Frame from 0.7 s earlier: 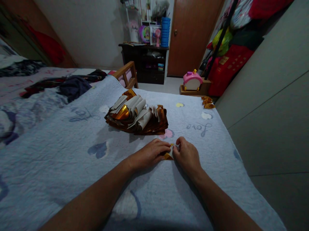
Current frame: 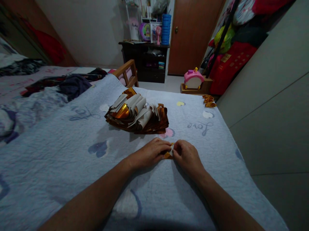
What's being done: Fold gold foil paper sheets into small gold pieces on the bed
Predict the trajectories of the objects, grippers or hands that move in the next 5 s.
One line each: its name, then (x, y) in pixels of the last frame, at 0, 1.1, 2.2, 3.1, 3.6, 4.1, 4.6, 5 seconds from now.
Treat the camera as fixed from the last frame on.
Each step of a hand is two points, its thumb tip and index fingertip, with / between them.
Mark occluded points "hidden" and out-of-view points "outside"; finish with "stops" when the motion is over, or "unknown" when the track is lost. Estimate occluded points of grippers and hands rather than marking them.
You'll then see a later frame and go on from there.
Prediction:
right hand: (176, 150)/(175, 151) (175, 148)/(174, 149) (177, 145)/(172, 148) (172, 145)/(172, 148) (171, 145)/(171, 148) (171, 145)/(171, 147) (174, 143)/(174, 146) (175, 146)/(174, 147)

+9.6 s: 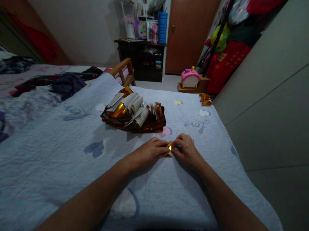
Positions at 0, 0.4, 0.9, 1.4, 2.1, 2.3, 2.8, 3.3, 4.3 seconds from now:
left hand: (168, 155)/(175, 154) (167, 155)/(174, 154) (164, 154)/(173, 151) (160, 146)/(162, 149) (158, 157)/(164, 153) (159, 155)/(163, 151) (160, 149)/(162, 152) (160, 158)/(163, 153) (161, 156)/(163, 152)
right hand: (173, 148)/(171, 149) (173, 149)/(171, 144) (177, 150)/(169, 146) (174, 150)/(170, 150) (170, 153)/(167, 151) (170, 154)/(167, 152) (171, 153)/(167, 154) (170, 153)/(166, 154) (167, 153)/(163, 153)

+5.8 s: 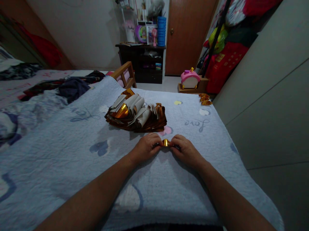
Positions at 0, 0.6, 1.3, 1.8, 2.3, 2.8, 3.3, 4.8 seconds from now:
left hand: (160, 146)/(162, 148) (159, 149)/(163, 149) (157, 152)/(167, 148) (160, 151)/(160, 153) (160, 145)/(160, 147) (161, 149)/(163, 149) (163, 145)/(164, 146) (162, 147)/(163, 147)
right hand: (173, 148)/(169, 149) (174, 149)/(168, 150) (175, 152)/(166, 152) (175, 150)/(173, 152) (175, 144)/(174, 146) (174, 148)/(171, 149) (172, 143)/(170, 144) (168, 146)/(165, 145)

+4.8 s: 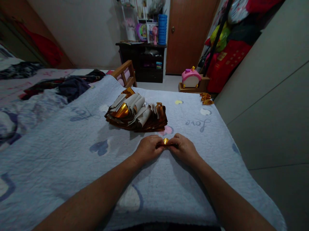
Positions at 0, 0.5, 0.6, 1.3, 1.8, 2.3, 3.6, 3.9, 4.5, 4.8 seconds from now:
right hand: (168, 146)/(166, 145) (170, 146)/(167, 148) (169, 145)/(166, 146) (170, 144)/(169, 144) (170, 146)/(165, 146) (169, 145)/(166, 146) (167, 143)/(168, 144) (168, 142)/(169, 140) (178, 142)/(176, 135) (170, 143)/(172, 140)

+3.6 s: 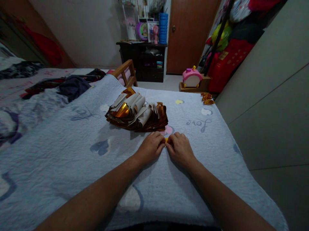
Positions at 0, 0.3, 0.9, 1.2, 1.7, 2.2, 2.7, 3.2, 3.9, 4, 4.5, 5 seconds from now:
small gold foil paper sheet: (167, 141) (168, 142) (168, 142) (167, 142) (167, 143) (167, 145) (167, 145) (166, 145) (167, 146) (167, 146) (167, 146) (168, 148)
left hand: (164, 144)/(165, 145) (163, 145)/(163, 145) (162, 144)/(162, 142) (162, 144)/(163, 141) (164, 145)/(165, 141) (162, 145)/(165, 146) (162, 143)/(164, 146) (161, 149)/(165, 149) (168, 148)/(167, 147) (168, 148)/(167, 146) (161, 150)/(170, 144) (164, 148)/(172, 142)
right hand: (167, 143)/(169, 144) (169, 142)/(170, 140) (179, 142)/(176, 135) (171, 143)/(173, 140) (171, 144)/(171, 139) (173, 146)/(171, 146) (175, 149)/(171, 149) (170, 148)/(168, 150) (171, 145)/(173, 145) (172, 145)/(173, 145) (177, 146)/(172, 145) (178, 146)/(175, 147)

